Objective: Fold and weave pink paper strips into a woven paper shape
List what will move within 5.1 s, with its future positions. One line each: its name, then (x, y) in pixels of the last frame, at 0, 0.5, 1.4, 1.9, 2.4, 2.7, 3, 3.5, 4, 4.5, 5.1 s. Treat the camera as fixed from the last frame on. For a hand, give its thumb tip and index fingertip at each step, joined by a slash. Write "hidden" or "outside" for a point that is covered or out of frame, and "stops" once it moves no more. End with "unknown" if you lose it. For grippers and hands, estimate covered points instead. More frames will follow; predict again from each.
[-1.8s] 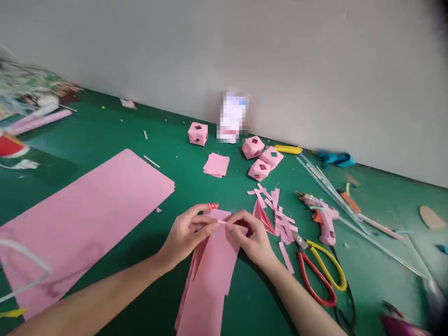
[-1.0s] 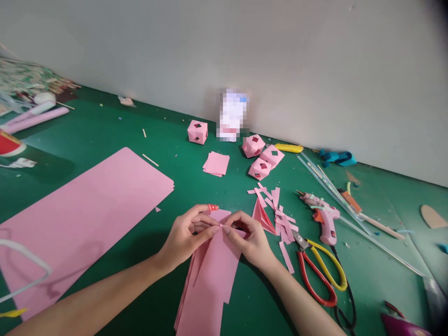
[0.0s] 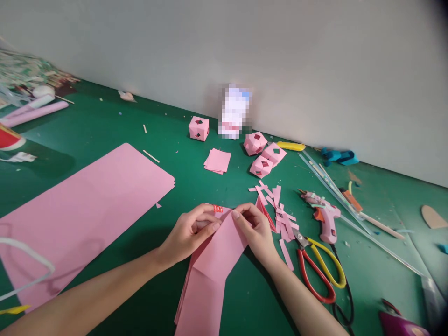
short pink paper strip: (221, 246) (220, 246) (225, 233) (223, 232) stops
left hand: (219, 223)/(221, 214) (218, 222)/(218, 210) (218, 228)/(218, 204) (216, 224)/(218, 207) (218, 223)/(217, 207) (217, 222)/(216, 210) (217, 220)/(207, 192) (217, 221)/(209, 193) (217, 222)/(211, 196) (218, 222)/(214, 203) (217, 222)/(213, 200)
right hand: (234, 212)/(235, 217) (234, 211)/(235, 215) (244, 206)/(243, 210) (244, 207)/(238, 206) (243, 208)/(237, 209) (240, 209)/(235, 210) stops

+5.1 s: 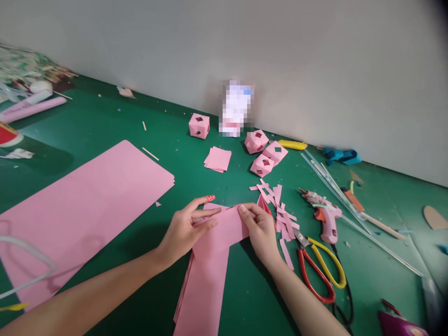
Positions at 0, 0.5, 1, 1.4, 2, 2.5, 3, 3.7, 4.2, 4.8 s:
short pink paper strip: (221, 231) (220, 231) (219, 234) (221, 228) (223, 225) (221, 226) (221, 226) (219, 231) (220, 231) (220, 242)
left hand: (217, 220)/(213, 198) (216, 219)/(216, 202) (218, 220)/(216, 203) (215, 217)/(214, 205) (218, 221)/(212, 200) (214, 217)/(208, 198) (214, 215)/(208, 198) (214, 219)/(213, 215) (216, 221)/(214, 213) (219, 228)/(219, 215)
right hand: (240, 207)/(234, 210) (241, 206)/(233, 210) (237, 210)/(231, 208) (232, 216)/(237, 221) (238, 209)/(239, 218) (236, 211)/(236, 213) (237, 210)/(236, 214) (227, 221)/(231, 210) (239, 211)/(235, 220) (238, 210)/(237, 215)

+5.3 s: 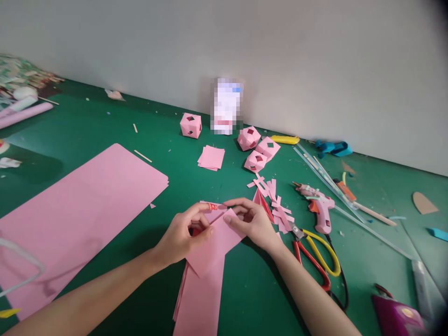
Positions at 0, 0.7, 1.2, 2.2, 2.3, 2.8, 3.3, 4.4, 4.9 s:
short pink paper strip: (214, 243) (213, 231) (207, 255) (209, 253) (208, 250) (210, 244) (209, 246) (211, 253) (215, 244)
left hand: (214, 228)/(215, 211) (211, 218)/(208, 204) (215, 224)/(214, 208) (214, 219)/(211, 203) (211, 215)/(208, 203) (209, 210)/(205, 197) (211, 212)/(206, 199) (211, 217)/(208, 210) (207, 209)/(207, 202)
right hand: (226, 217)/(223, 207) (227, 214)/(230, 217) (217, 228)/(229, 238) (221, 218)/(225, 228) (223, 221)/(227, 231) unknown

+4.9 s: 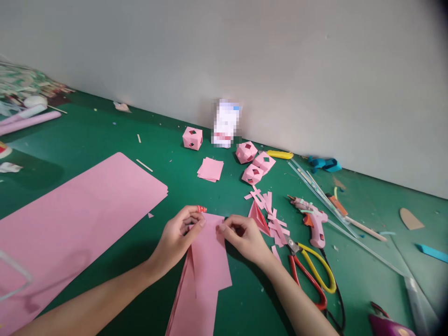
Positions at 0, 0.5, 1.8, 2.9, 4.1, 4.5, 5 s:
short pink paper strip: (211, 257) (218, 261) (220, 245) (214, 265) (210, 269) (212, 262) (212, 266)
left hand: (204, 220)/(204, 213) (204, 235)/(213, 223) (198, 214)/(208, 217) (212, 230)/(210, 214) (212, 231)/(208, 212) (207, 227)/(203, 210) (208, 230)/(207, 213)
right hand: (220, 226)/(222, 236) (220, 238)/(221, 237) (229, 212)/(229, 218) (218, 231)/(214, 232) (223, 236)/(221, 237) (230, 227)/(233, 229) (221, 229)/(222, 234)

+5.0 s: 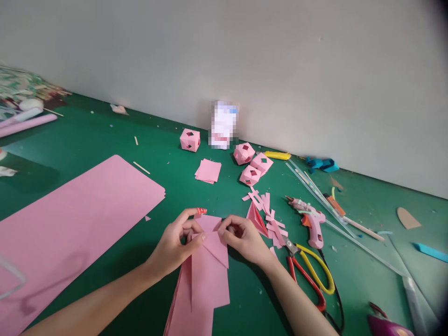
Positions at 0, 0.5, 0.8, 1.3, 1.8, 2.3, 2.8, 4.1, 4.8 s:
short pink paper strip: (210, 269) (219, 279) (231, 254) (225, 276) (227, 278) (229, 260) (213, 260) (198, 266) (199, 260)
left hand: (206, 232)/(205, 215) (205, 241)/(210, 226) (197, 228)/(201, 218) (206, 237)/(210, 221) (205, 242)/(212, 223) (202, 239)/(208, 220) (208, 239)/(214, 225) (206, 230)/(211, 220) (208, 236)/(208, 213)
right hand: (219, 231)/(220, 236) (218, 239)/(218, 243) (237, 219)/(241, 226) (218, 235)/(222, 240) (221, 238)/(224, 241) (233, 222)/(237, 228) (221, 226)/(219, 228) (210, 280)/(202, 233) (223, 222)/(218, 224)

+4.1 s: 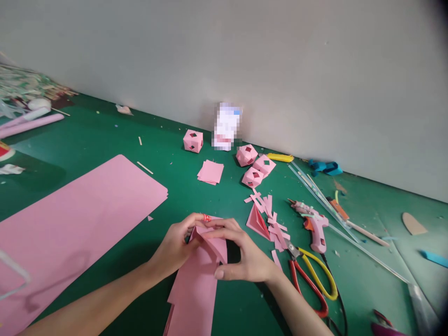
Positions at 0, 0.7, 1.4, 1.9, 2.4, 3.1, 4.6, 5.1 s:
short pink paper strip: (199, 268) (201, 262) (197, 257) (203, 248) (206, 261) (211, 274) (207, 271) (209, 277)
left hand: (208, 231)/(213, 221) (210, 237)/(210, 214) (205, 223)/(201, 205) (205, 227)/(199, 206) (204, 225)/(202, 213) (210, 234)/(207, 220) (207, 231)/(207, 221) (208, 235)/(208, 228)
right hand: (212, 283)/(204, 235) (225, 223)/(220, 225) (210, 241)/(216, 211) (215, 236)/(217, 217) (215, 239)/(213, 240) (216, 238)/(213, 237) (220, 232)/(216, 236) (225, 237)/(226, 240)

